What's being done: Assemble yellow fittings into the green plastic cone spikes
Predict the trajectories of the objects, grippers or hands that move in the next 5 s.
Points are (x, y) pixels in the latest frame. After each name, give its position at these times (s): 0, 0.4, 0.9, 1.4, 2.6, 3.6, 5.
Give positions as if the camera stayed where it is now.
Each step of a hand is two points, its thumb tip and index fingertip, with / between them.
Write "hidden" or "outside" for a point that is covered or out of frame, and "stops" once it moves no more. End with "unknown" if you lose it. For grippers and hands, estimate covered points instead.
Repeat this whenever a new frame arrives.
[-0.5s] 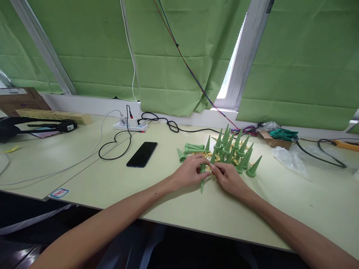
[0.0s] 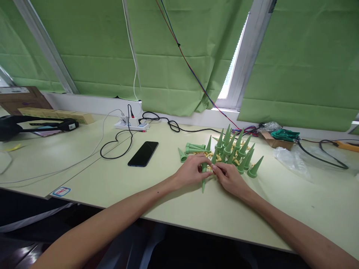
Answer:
green plastic cone spike: (204, 176) (204, 176) (204, 171) (212, 164) (217, 165) (218, 162) (218, 162)
left hand: (213, 172)/(213, 169) (212, 172)/(213, 169) (212, 166)/(209, 161) (210, 156)/(208, 159) (211, 175)/(212, 175) (142, 152)/(151, 146) (187, 147)/(188, 151)
right hand: (212, 165)/(221, 176) (212, 165)/(221, 176) (213, 163)/(219, 175) (211, 168)/(212, 163) (219, 159)/(219, 159) (209, 175)/(205, 175) (210, 175)/(206, 175)

